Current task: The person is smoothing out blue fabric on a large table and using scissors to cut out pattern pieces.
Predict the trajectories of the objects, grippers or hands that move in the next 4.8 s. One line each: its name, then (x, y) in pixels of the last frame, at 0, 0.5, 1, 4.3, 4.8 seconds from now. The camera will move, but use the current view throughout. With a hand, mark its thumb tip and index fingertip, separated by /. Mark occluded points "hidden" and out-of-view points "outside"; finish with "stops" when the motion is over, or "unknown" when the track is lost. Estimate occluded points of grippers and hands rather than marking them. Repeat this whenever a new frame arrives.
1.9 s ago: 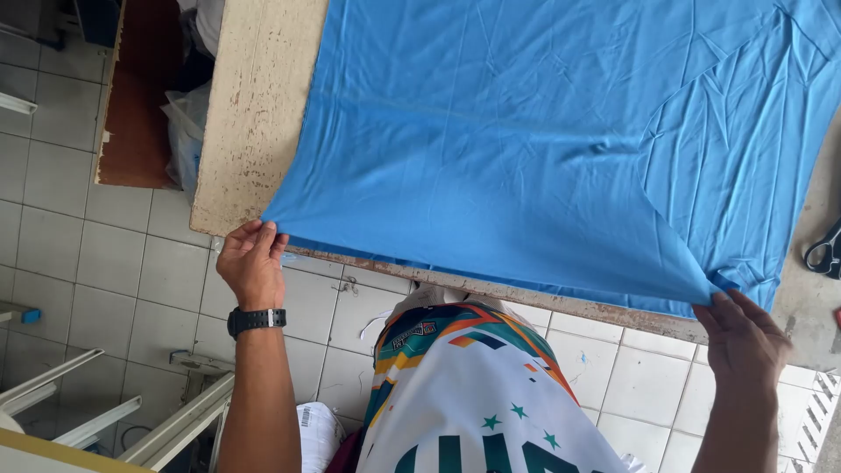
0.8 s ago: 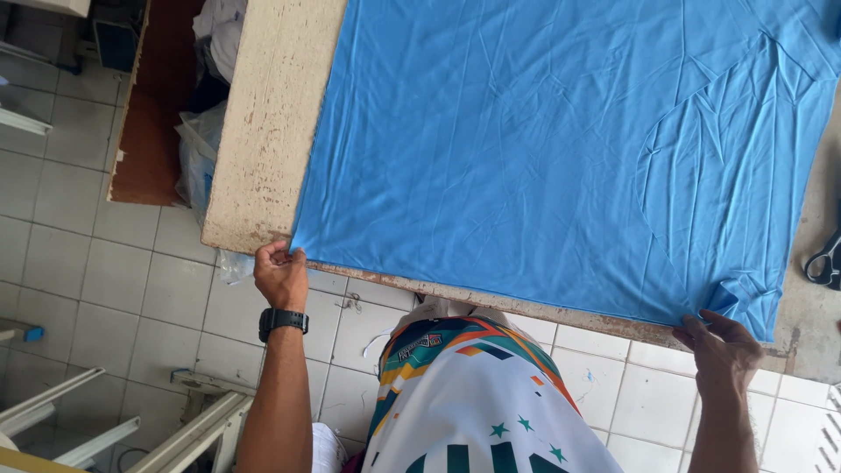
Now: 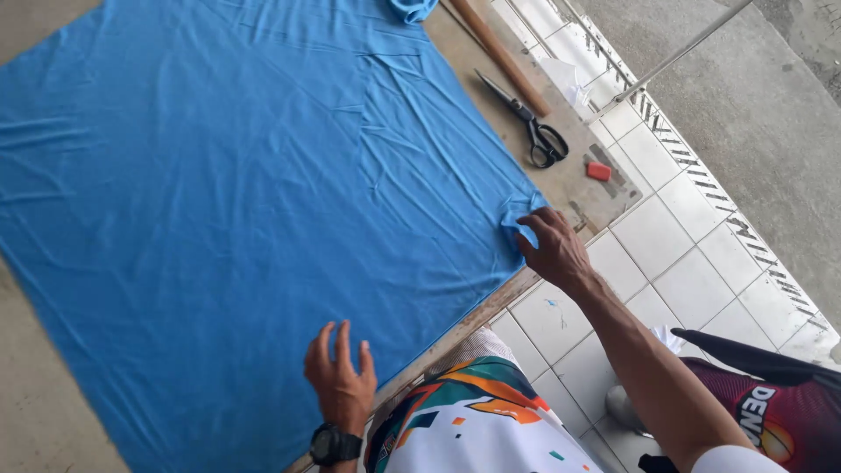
large blue fabric sheet: (256, 204) (282, 181) (284, 197) (273, 181) (273, 181)
small blue fabric pattern piece: hidden hidden hidden (632, 144) (541, 287)
left hand: (363, 343)/(347, 323) (425, 335)/(404, 312) (427, 335)/(406, 310) unknown
right hand: (515, 236)/(517, 222) (541, 219)/(528, 208) (532, 227)/(530, 221) (549, 89)/(525, 48) (556, 319)/(493, 238)

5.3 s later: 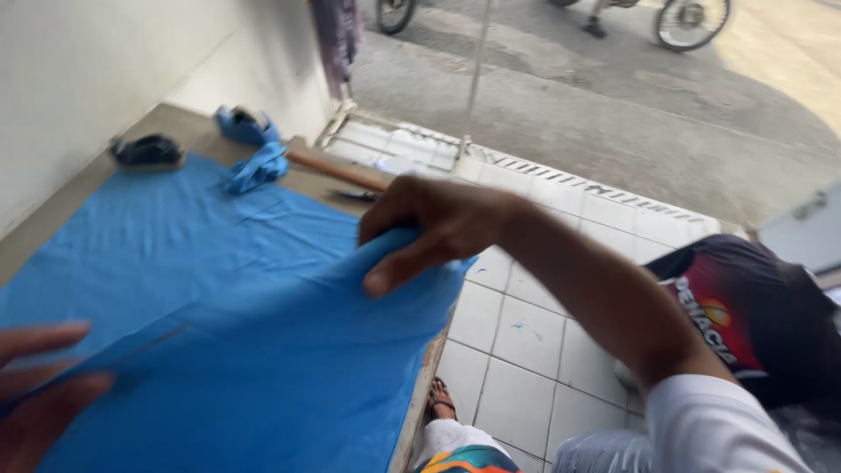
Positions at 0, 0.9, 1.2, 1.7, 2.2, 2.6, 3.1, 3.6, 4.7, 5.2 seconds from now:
small blue fabric pattern piece: (263, 374) (273, 274) (191, 424) (234, 429) (292, 396) (283, 382) (270, 376) (285, 384) (280, 385) (277, 386)
left hand: (100, 386)/(93, 325) (22, 465)/(30, 448) outside (93, 339)/(83, 341) (198, 306)/(197, 309) (210, 302)/(208, 303) (243, 339)/(234, 340) (379, 434)/(379, 436) (385, 454)/(386, 454) (393, 442)/(392, 442)
right hand: (378, 289)/(381, 280) (321, 148)/(309, 156) (327, 316)/(322, 318) (344, 392)/(346, 388) (369, 371)/(376, 369) (377, 361)/(383, 359) (373, 357)/(384, 353) (373, 361)/(381, 347) (388, 350)/(393, 337) (391, 358)/(395, 351)

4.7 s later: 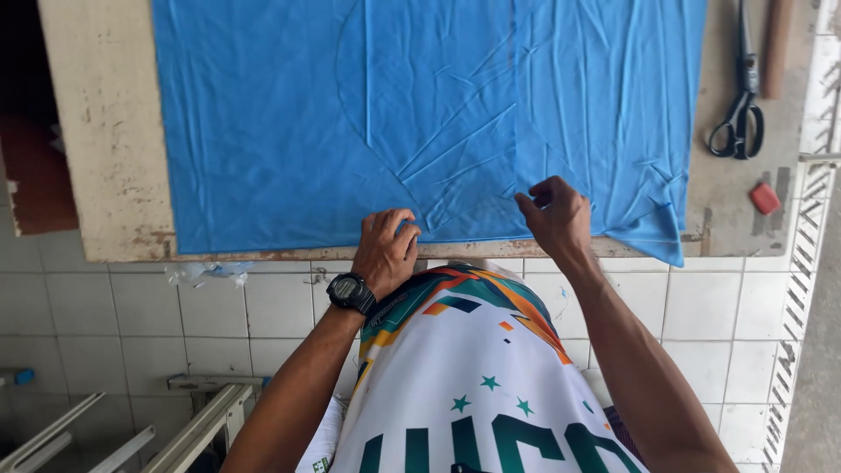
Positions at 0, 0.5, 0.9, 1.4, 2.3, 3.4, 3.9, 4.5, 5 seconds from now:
black-handled scissors: (749, 79) (749, 79) (749, 79) (749, 79) (749, 79) (743, 87) (749, 131) (531, 293) (527, 292)
left hand: (415, 235)/(415, 236) (426, 237)/(426, 236) (429, 234)/(425, 235) (432, 239)/(424, 242) (419, 203)/(414, 206) (453, 81)/(458, 57) (498, 225)/(499, 216) (507, 261)/(515, 256) (605, 281)/(612, 242)
right hand: (516, 195)/(533, 194) (508, 203)/(517, 203) (505, 194)/(514, 200) (507, 194)/(514, 201) (503, 194)/(518, 197) (724, 140)/(747, 119) (726, 182)/(740, 154) (509, 337)/(526, 324) (506, 312)/(518, 309)

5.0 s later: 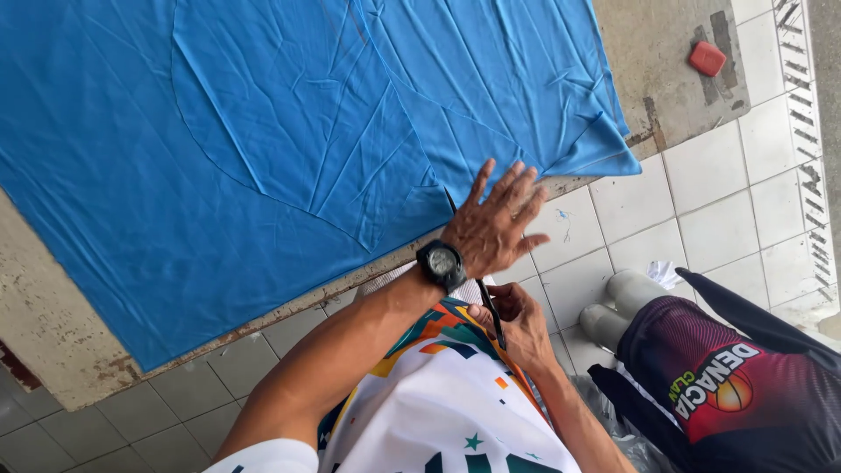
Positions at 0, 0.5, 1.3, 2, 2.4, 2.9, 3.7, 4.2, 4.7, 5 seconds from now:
black-handled scissors: (478, 279) (482, 270) (469, 251) (458, 229) (457, 230) (450, 210) (429, 172) (414, 150) (411, 133) (407, 120)
left hand: (554, 235)/(547, 189) (549, 235)/(547, 170) (544, 208)/(536, 142) (540, 180)/(528, 113) (544, 182)/(534, 107) (532, 169)/(517, 91) (521, 124)/(508, 46) (506, 107)/(495, 24) (504, 92)/(495, 5) (493, 86)/(480, 2)
right hand: (468, 305)/(485, 290) (469, 303)/(490, 294) (464, 285)/(486, 275) (451, 259)/(476, 249) (452, 259)/(476, 250) (446, 241)/(470, 235) (426, 201)/(453, 200) (412, 185)/(444, 183) (407, 166)/(440, 171) (408, 174)/(436, 176)

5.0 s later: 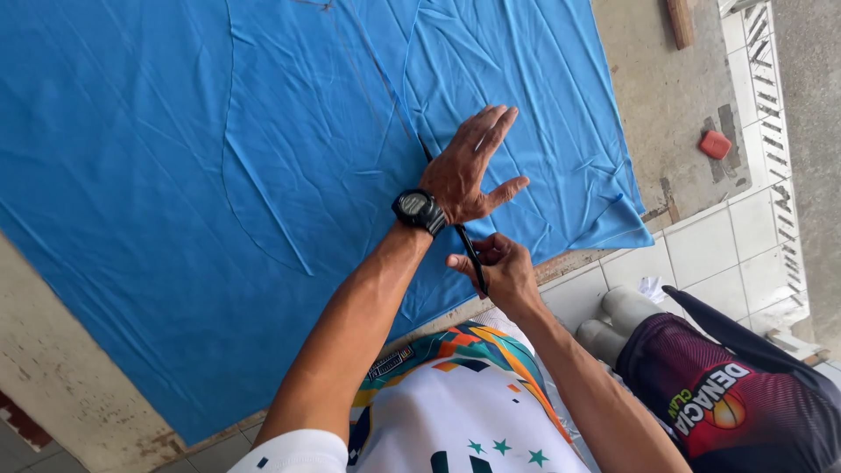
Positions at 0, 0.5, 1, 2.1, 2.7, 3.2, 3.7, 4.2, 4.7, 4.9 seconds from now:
black-handled scissors: (460, 229) (449, 206) (445, 196) (425, 157) (414, 131) (401, 107) (389, 75) (385, 63) (379, 58) (432, 101)
left hand: (527, 181)/(518, 112) (519, 150)/(513, 83) (519, 137)/(510, 64) (496, 89)/(474, 7) (486, 53)/outside (476, 27)/outside outside outside outside outside
right hand: (448, 259)/(470, 254) (433, 227)/(459, 221) (426, 210)/(442, 202) (410, 180)/(437, 185) (396, 148)/(427, 154) (383, 123)/(415, 132) (372, 92)/(404, 104) (363, 73)/(397, 87) (360, 79)/(396, 85) (446, 162)/(471, 162)

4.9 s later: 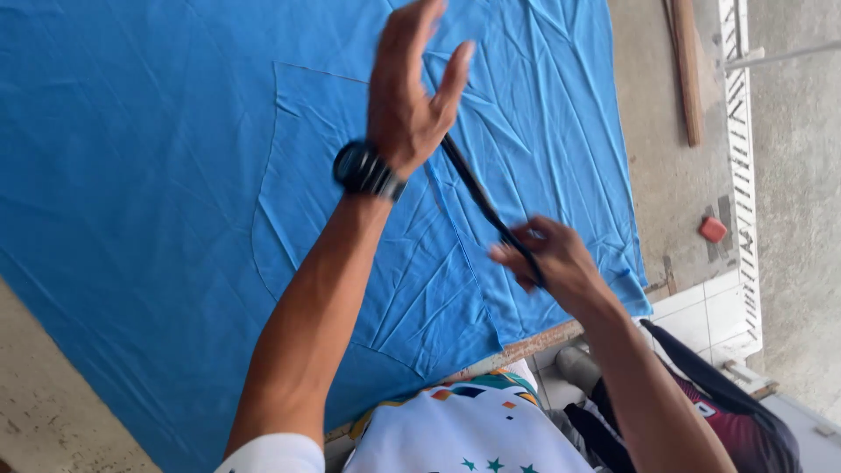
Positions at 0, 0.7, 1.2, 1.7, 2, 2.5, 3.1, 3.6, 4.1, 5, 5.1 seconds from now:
large blue fabric sheet: (302, 191) (315, 182) (300, 190) (298, 201) (310, 203) (310, 197) (310, 201) (314, 202) (316, 208) (310, 206) (306, 214)
black-handled scissors: (476, 191) (632, 401) (686, 327) (723, 291) (670, 274) (634, 244) (653, 227) (625, 268) (623, 270) (642, 261) (645, 257)
left hand: (468, 45)/outside (554, 299)/(565, 267) (596, 328)/(619, 308) (596, 310)/(611, 293) (577, 306)/(577, 281) (582, 308)/(578, 278) (582, 313)/(584, 281) (563, 336)/(568, 302) (544, 346)/(550, 314) (552, 338)/(559, 309) (555, 336)/(563, 307)
right hand: (487, 252)/(507, 249) (620, 450)/(637, 436) (698, 388)/(702, 356) (723, 342)/(723, 311) (664, 322)/(676, 296) (636, 283)/(658, 261) (658, 264)/(678, 236) (639, 303)/(651, 277) (641, 304)/(651, 277) (666, 289)/(672, 264) (670, 287)/(674, 262)

